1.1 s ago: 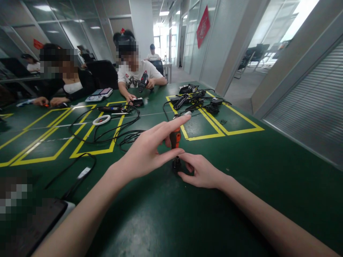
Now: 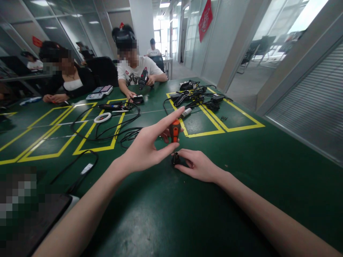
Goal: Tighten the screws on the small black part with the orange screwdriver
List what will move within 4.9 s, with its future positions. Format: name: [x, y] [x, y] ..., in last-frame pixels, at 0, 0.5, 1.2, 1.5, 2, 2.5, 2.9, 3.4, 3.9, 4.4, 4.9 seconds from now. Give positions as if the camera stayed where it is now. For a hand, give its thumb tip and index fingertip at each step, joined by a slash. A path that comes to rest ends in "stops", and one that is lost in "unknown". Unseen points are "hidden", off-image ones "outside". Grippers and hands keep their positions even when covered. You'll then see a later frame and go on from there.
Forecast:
orange and black screwdriver: [175, 133] [175, 133] [172, 132] [172, 134] [172, 135] [170, 137] [170, 138] [169, 136] [171, 137] [172, 129] [173, 131]
left hand: [178, 146]/[186, 110] [177, 147]/[187, 113] [176, 146]/[185, 109] [181, 148]/[185, 112] [178, 150]/[185, 113] [176, 149]/[185, 117] [179, 150]/[189, 118] [180, 150]/[187, 114] [183, 151]/[185, 114] [181, 148]/[182, 110] [181, 147]/[185, 110]

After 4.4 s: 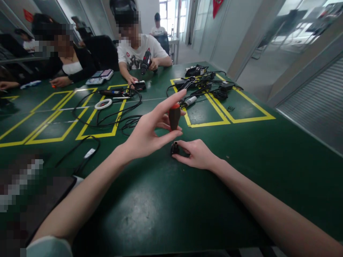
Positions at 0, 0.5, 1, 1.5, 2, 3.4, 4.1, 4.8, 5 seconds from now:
orange and black screwdriver: [174, 117] [175, 119] [174, 120] [172, 119] [171, 122] [167, 127] [164, 128] [166, 123] [167, 124]
left hand: [183, 137]/[188, 95] [183, 136]/[191, 95] [184, 136]/[196, 95] [180, 134]/[193, 96] [181, 140]/[196, 103] [182, 140]/[189, 111] [189, 122]/[181, 129] [171, 100]/[178, 125] [170, 96]/[176, 131]

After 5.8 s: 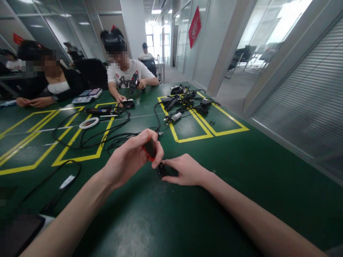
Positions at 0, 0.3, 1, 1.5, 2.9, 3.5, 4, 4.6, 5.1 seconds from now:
orange and black screwdriver: [151, 150] [145, 147] [149, 144] [150, 146] [154, 147] [153, 145] [155, 144] [154, 147] [151, 146]
left hand: [151, 132]/[159, 147] [148, 128]/[154, 154] [150, 125]/[155, 149] [151, 126]/[158, 151] [152, 127]/[166, 156] [153, 126]/[161, 153] [154, 127]/[165, 151] [156, 130]/[160, 149] [154, 127]/[158, 151]

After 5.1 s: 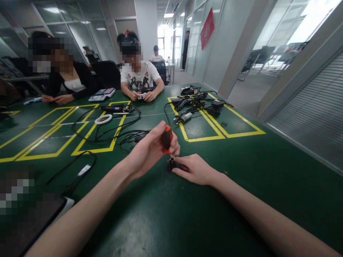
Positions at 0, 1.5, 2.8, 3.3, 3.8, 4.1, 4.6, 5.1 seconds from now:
left hand: [171, 122]/[172, 145] [168, 119]/[182, 148] [171, 121]/[178, 137] [168, 119]/[176, 140] [179, 147]/[183, 117] [178, 153]/[188, 132] [175, 153]/[185, 132] [173, 150]/[185, 127]

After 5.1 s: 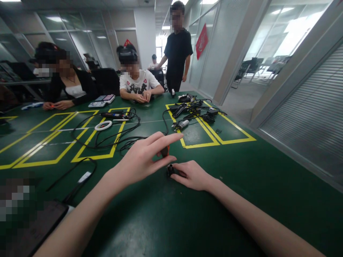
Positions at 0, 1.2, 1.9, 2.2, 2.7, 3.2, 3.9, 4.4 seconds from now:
left hand: [172, 157]/[183, 136] [169, 158]/[187, 131] [172, 161]/[188, 134] stops

